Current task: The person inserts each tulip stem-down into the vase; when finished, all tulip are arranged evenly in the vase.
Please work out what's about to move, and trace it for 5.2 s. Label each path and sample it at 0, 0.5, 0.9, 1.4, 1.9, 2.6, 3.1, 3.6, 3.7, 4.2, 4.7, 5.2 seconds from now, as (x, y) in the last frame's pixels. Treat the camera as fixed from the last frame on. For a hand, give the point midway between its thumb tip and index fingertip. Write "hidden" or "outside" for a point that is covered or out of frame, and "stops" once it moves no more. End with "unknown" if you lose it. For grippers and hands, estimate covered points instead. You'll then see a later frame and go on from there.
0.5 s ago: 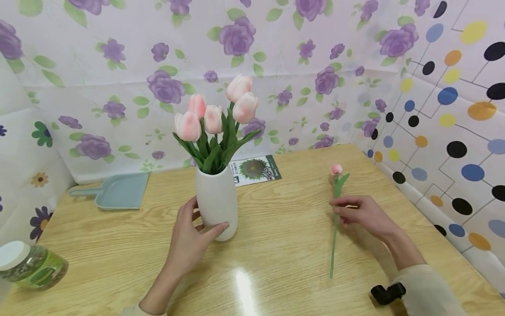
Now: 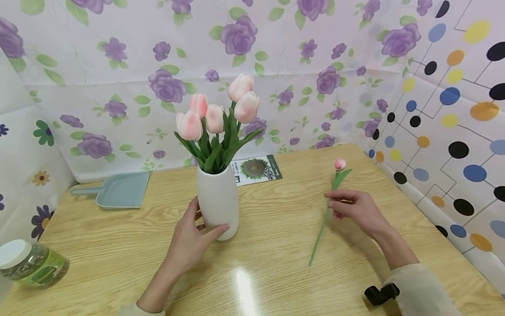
pink tulip with green stem: (329, 206) (319, 199) (313, 192) (303, 182) (297, 164) (292, 145) (290, 134) (291, 123) (291, 122) (293, 115) (279, 115) (258, 130)
right hand: (322, 198) (313, 191) (307, 187) (298, 175) (292, 158) (287, 138) (286, 126) (286, 119) (285, 118) (276, 121) (253, 135) (234, 151)

